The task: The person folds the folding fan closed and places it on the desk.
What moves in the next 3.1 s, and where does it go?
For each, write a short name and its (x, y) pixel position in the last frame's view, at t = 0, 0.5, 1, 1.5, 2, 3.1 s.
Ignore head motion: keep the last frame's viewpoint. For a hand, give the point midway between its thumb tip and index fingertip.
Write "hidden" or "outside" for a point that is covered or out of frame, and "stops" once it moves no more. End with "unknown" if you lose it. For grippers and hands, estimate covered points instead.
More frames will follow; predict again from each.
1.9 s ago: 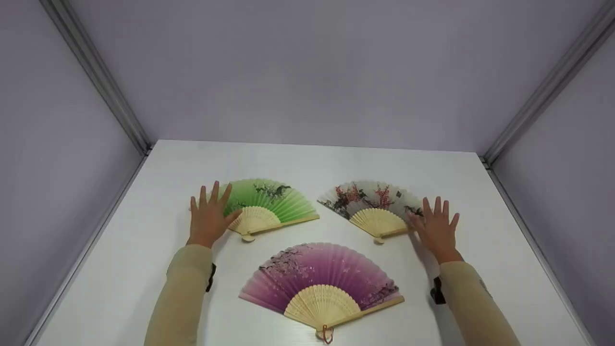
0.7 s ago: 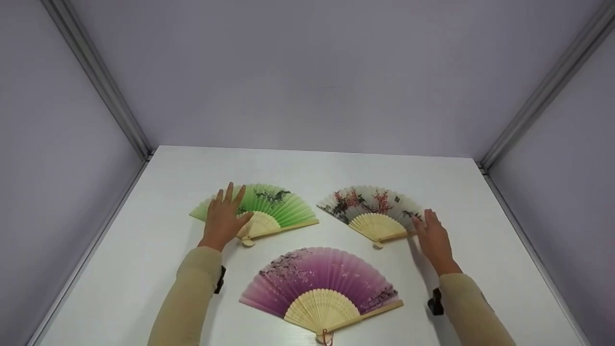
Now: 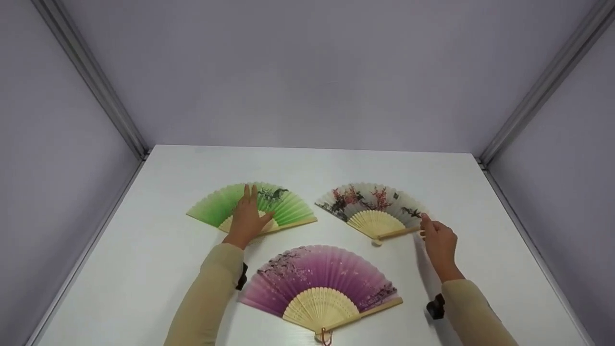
left hand: (267, 197) (288, 200) (301, 202) (313, 203) (322, 203) (323, 201)
right hand: (420, 218) (415, 223) (407, 225) (400, 225) (396, 225) (391, 229)

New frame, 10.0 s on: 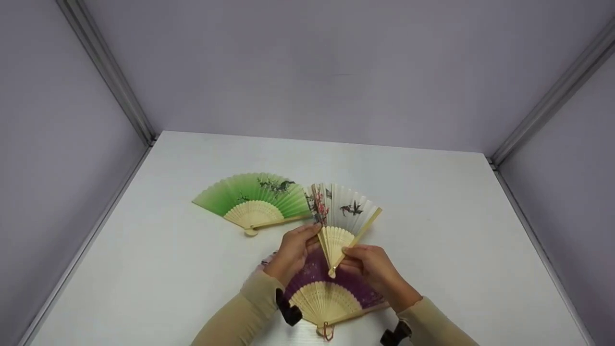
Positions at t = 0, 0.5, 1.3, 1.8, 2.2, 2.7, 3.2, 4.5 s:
white floral folding fan: (339, 223) (341, 223) (340, 225) (339, 226) (340, 229) (339, 231) (340, 231) (340, 236)
left hand: (323, 223) (324, 222) (327, 225) (327, 226) (330, 229) (332, 231) stops
right hand: (343, 248) (343, 249) (342, 250) (340, 251) (341, 254) (337, 256) stops

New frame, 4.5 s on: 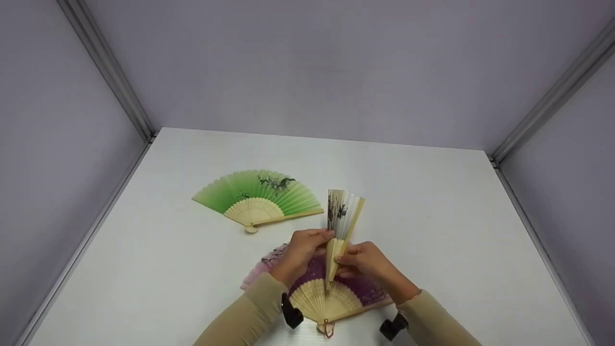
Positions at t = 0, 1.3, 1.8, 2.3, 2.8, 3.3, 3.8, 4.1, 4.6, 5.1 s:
white floral folding fan: (339, 234) (339, 236) (338, 236) (339, 232) (346, 223) (356, 209) (375, 190) (381, 191) (381, 199) (382, 203)
left hand: (334, 229) (336, 230) (337, 230) (337, 227) (341, 225) (351, 216) (371, 198) (378, 198) (378, 206) (379, 211)
right hand: (335, 257) (332, 259) (334, 259) (336, 250) (344, 239) (356, 224) (375, 204) (383, 203) (385, 209) (385, 213)

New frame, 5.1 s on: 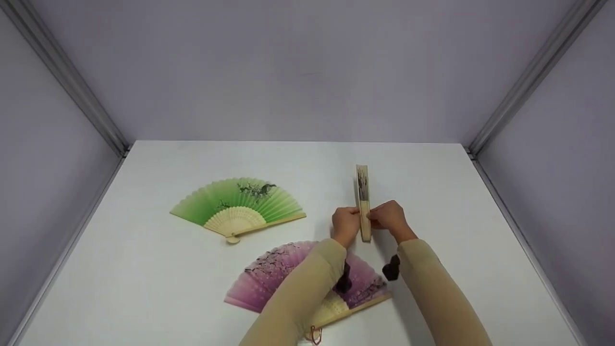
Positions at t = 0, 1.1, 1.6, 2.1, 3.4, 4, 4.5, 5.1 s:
right hand: (369, 212) (373, 220) (373, 219) (380, 218) (405, 295) (361, 317) (342, 319) (332, 315)

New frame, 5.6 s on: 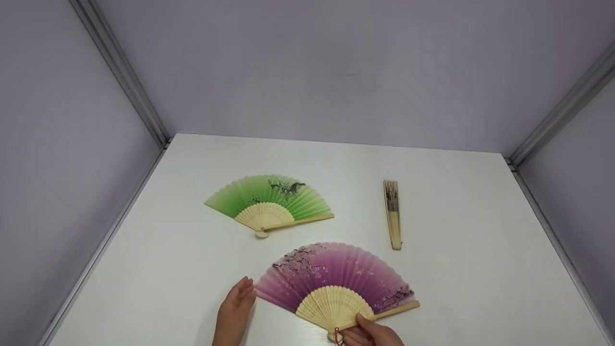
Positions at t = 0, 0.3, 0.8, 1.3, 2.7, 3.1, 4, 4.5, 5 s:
purple folding fan: (334, 284) (335, 285) (334, 284) (331, 272) (336, 246) (335, 240) (336, 231) stops
left hand: (253, 278) (252, 277) (251, 278) (270, 276) (292, 252) (292, 244) (295, 233) stops
right hand: (349, 317) (348, 318) (348, 315) (348, 305) (355, 275) (353, 267) (351, 258) stops

